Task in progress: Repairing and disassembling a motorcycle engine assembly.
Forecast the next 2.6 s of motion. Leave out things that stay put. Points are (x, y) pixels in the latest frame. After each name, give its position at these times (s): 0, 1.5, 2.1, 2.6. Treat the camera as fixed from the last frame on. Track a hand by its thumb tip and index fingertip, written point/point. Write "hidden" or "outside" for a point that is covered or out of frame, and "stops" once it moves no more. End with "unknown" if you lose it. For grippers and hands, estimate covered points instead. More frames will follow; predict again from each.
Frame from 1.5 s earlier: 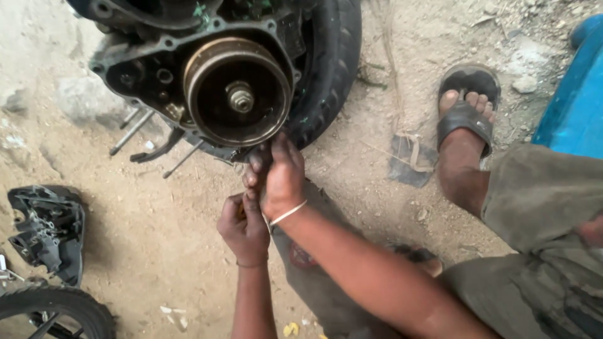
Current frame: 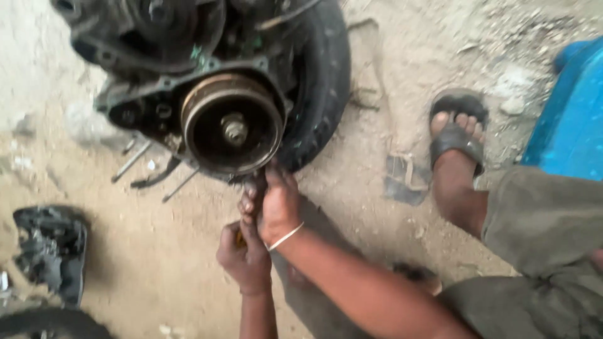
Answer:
orange metal scraper blade: (250, 218) (276, 191) (285, 186) (292, 171)
left hand: (247, 216)/(250, 223) (275, 219)/(284, 230) (298, 214)/(302, 216) (304, 205)/(304, 195)
right hand: (273, 156)/(261, 167) (283, 159)/(273, 178) (282, 172)/(276, 178) (291, 156)/(290, 156)

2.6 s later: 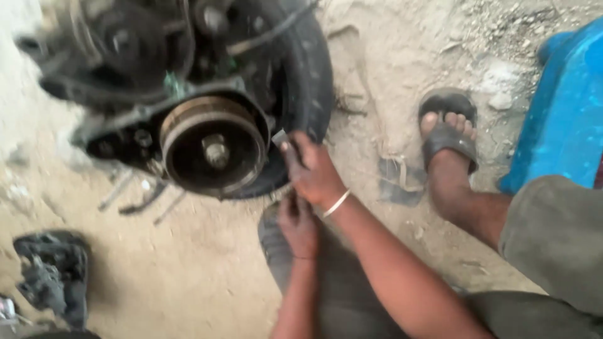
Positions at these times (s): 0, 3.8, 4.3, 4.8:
orange metal scraper blade: (286, 165) (246, 223) (251, 232) (260, 237)
motorcycle engine assembly: (170, 94) hidden hidden (185, 160)
right hand: (285, 149)/(283, 149) (243, 215)/(233, 219) (244, 226)/(239, 226) (258, 232)/(251, 234)

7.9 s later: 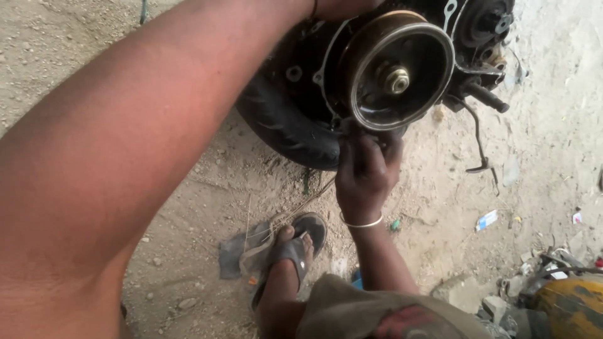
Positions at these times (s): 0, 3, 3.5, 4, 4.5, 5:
orange metal scraper blade: (351, 141) (363, 147) (364, 144) (376, 200) (378, 192) (373, 180)
motorcycle engine assembly: hidden (450, 22) (450, 22) (467, 78) (466, 75) (476, 70)
right hand: (344, 136)/(350, 129) (356, 149)/(365, 134) (360, 147)/(367, 129) (368, 207)/(366, 203) (393, 163)/(379, 164) (417, 152)/(408, 154)

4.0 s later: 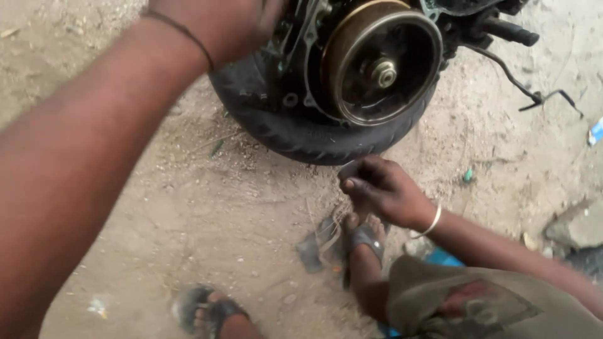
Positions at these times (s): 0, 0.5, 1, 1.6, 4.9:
orange metal scraper blade: (352, 175) (354, 167) (337, 160) (324, 149) (405, 126)
motorcycle engine assembly: (382, 38) (390, 31) (398, 21) (399, 19) hidden
left hand: outside/(263, 21) outside outside outside unknown
right hand: (347, 185)/(346, 181) (356, 137)/(347, 142) (370, 120)/(358, 126) (308, 140)/(366, 123) (358, 114)/(365, 111)

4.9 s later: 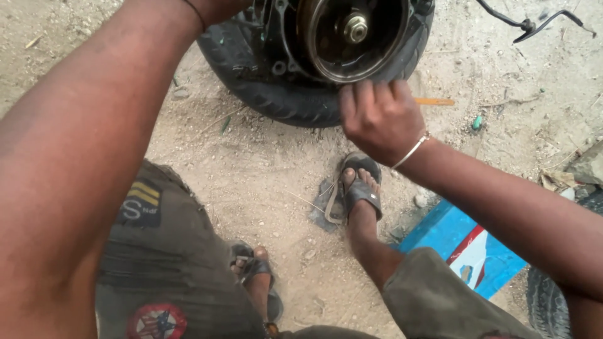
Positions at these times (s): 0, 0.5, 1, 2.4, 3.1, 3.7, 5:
orange metal scraper blade: (405, 100) hidden hidden (319, 146) (309, 136) (312, 139) (299, 127)
motorcycle engine assembly: hidden hidden hidden (353, 8) (353, 17) (354, 24) (349, 28)
right hand: (352, 90)/(360, 86) (361, 95)/(370, 89) (355, 131)/(354, 107) (322, 125)/(323, 119) (339, 98)/(326, 106) (344, 108)/(325, 116) (344, 103)/(334, 104)

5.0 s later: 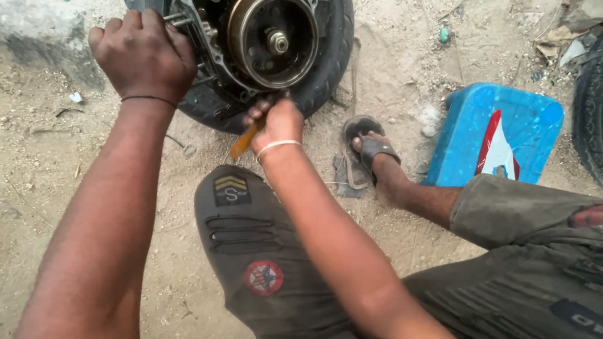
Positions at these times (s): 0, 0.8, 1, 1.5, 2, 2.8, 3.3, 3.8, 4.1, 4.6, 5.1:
orange metal scraper blade: (254, 129) (266, 143) (256, 139) (253, 136) (252, 136) (272, 144) (276, 142) (259, 174) (289, 138) (254, 184) (275, 165)
motorcycle engine assembly: (253, 26) (254, 25) (256, 24) (256, 26) (257, 27) (260, 27) (261, 27) (257, 20) (258, 16) (257, 7) outside
left hand: (155, 34)/(153, 36) (156, 36)/(155, 39) (156, 35)/(155, 38) (160, 33)/(156, 34) (160, 34)/(156, 33) (164, 33)/(159, 35) (163, 32)/(160, 34) (169, 29)/(163, 35) (168, 28)/(162, 33) (172, 24)/(168, 32) (171, 27)/(167, 36)
right hand: (281, 89)/(270, 95) (283, 104)/(272, 118) (275, 98)/(264, 107) (278, 100)/(270, 105) (277, 97)/(272, 99) (290, 102)/(276, 114) (295, 100)/(282, 114) (254, 125)/(249, 135) (292, 96)/(282, 110) (247, 151)/(237, 157) (246, 145)/(250, 150)

